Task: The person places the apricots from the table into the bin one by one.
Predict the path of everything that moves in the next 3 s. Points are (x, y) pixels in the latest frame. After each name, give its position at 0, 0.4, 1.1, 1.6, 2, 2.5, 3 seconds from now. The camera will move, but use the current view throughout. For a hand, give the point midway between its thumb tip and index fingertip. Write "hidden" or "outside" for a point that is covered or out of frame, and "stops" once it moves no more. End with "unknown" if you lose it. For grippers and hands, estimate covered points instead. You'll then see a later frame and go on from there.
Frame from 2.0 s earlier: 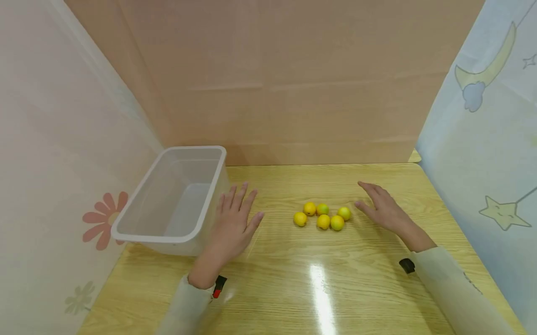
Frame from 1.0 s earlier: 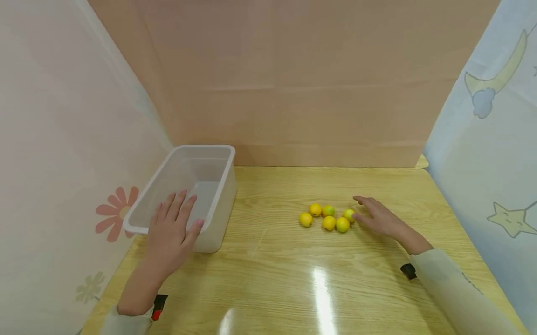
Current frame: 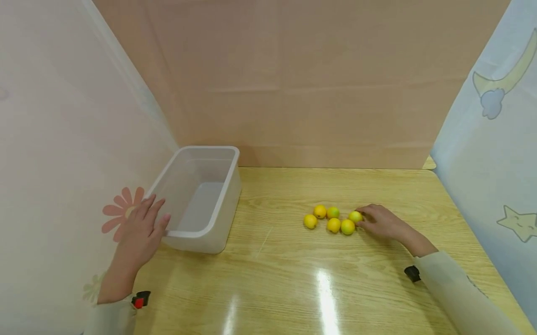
pale yellow-green apricot: (356, 218) (358, 216) (359, 208) (347, 198) (327, 193) (300, 185) (280, 181)
right hand: (363, 220) (366, 218) (367, 209) (353, 201) (334, 195) (306, 190) (285, 185)

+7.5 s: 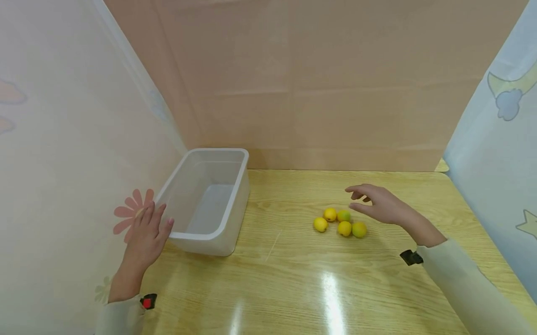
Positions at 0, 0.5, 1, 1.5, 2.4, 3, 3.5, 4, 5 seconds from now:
yellow apricot with green patch: (359, 229) (359, 229) (359, 229) (359, 229) (359, 229) (362, 225) (357, 217) (344, 207) (315, 195)
right hand: (353, 200) (366, 214) (367, 223) (364, 229) (364, 233) (367, 228) (363, 218) (350, 209) (320, 197)

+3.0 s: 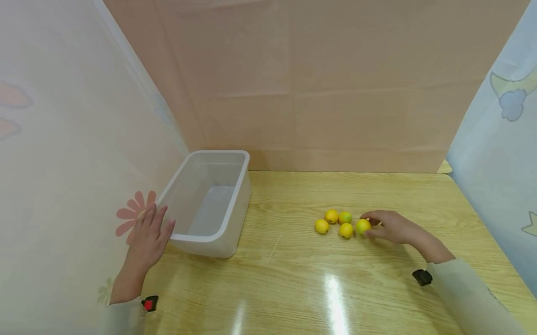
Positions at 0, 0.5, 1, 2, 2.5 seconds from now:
yellow apricot with green patch: (363, 227) (359, 219) (346, 209) (316, 197) (296, 193)
right hand: (369, 230) (365, 220) (351, 211) (321, 199) (300, 195)

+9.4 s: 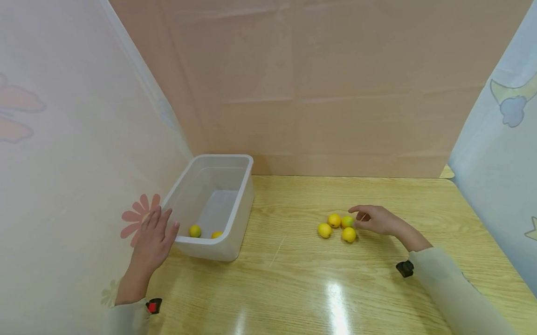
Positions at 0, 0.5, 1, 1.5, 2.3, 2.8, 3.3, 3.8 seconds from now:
greenish apricot: (347, 221) (347, 221) (347, 221) (350, 218) (341, 204) (327, 198) (308, 192) (285, 190)
right hand: (357, 221) (356, 223) (354, 222) (356, 219) (348, 206) (334, 200) (314, 193) (289, 192)

